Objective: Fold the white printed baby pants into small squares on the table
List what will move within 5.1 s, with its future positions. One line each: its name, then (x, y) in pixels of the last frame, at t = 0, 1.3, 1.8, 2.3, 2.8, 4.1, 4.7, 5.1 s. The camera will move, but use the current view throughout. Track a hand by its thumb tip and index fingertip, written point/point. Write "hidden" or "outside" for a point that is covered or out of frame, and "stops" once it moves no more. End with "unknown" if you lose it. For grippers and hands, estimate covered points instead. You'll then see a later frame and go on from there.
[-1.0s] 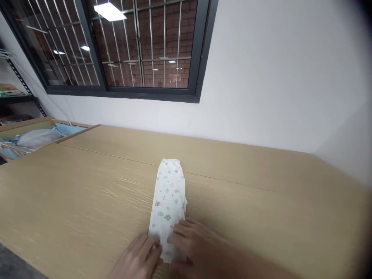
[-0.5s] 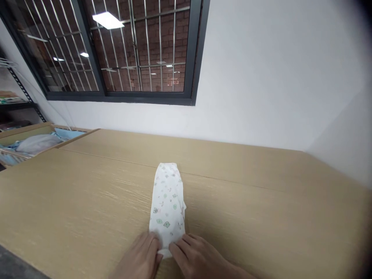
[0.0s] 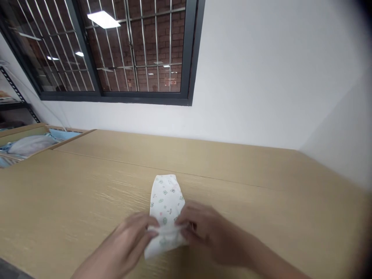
white printed baby pants: (166, 215) (169, 197) (169, 197) (169, 199) (168, 189) (167, 184) (167, 184) (168, 179)
left hand: (152, 231)/(159, 227) (179, 247)/(173, 226) (171, 243)/(173, 218) (153, 222)/(161, 218) (157, 203)/(156, 201) (171, 193)/(165, 176) (172, 197)/(161, 175) (158, 186)/(161, 177)
right hand: (185, 229)/(178, 232) (155, 235)/(142, 220) (162, 194)/(155, 181) (174, 201)/(170, 191) unknown

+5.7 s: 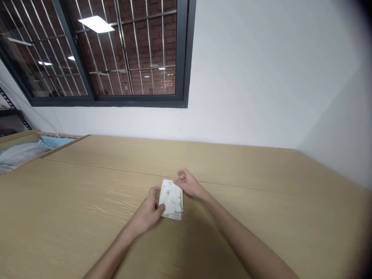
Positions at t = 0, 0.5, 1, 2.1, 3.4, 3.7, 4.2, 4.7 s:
white printed baby pants: hidden hidden hidden hidden hidden hidden outside (154, 258)
left hand: (162, 202)/(161, 190) (177, 222)/(180, 212) (178, 227)/(181, 207) (160, 199)/(158, 204) unknown
right hand: (174, 180)/(177, 173) (161, 199)/(153, 193) (170, 193)/(162, 185) (175, 186)/(176, 183) unknown

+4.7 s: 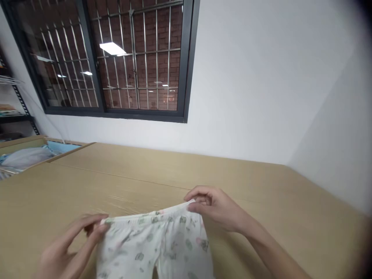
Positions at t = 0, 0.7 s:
white printed baby pants: (156, 246) (166, 220)
left hand: (109, 220)/(107, 215) (150, 182)/(149, 185)
right hand: (187, 204)/(185, 202) (186, 184)/(182, 186)

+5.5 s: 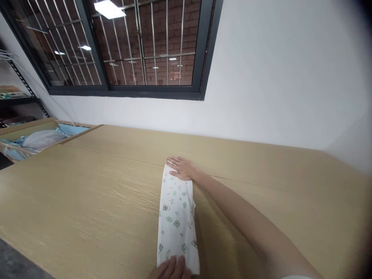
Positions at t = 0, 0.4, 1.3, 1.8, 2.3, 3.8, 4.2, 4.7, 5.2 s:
white printed baby pants: (177, 217) (177, 217) (182, 223) (185, 214) (182, 204) (182, 204) (183, 197) (180, 187) (181, 184)
right hand: (169, 173)/(165, 163) (172, 203)/(167, 194) (200, 274)/outside (200, 202)/(195, 197) (188, 177)/(185, 172) (185, 192)/(179, 186) (202, 224)/(194, 213) (192, 181)/(191, 183) (191, 177)/(191, 172)

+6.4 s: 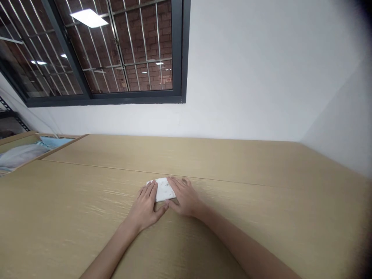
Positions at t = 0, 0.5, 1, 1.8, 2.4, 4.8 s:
white printed baby pants: (163, 190) (165, 185) (173, 199) (172, 198) (172, 198) hidden
left hand: (165, 205)/(157, 185) (151, 190)/(155, 185) (162, 205)/(162, 192) (184, 236)/(187, 216) (182, 235)/(184, 210) unknown
right hand: (167, 201)/(164, 180) (175, 184)/(169, 176) (175, 179)/(178, 172) (155, 222)/(147, 212) (172, 193)/(166, 181) unknown

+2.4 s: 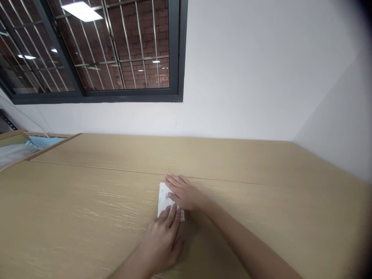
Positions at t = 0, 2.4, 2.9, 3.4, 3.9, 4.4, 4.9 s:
white printed baby pants: hidden hidden outside (140, 265) (163, 220) (164, 211) (163, 211)

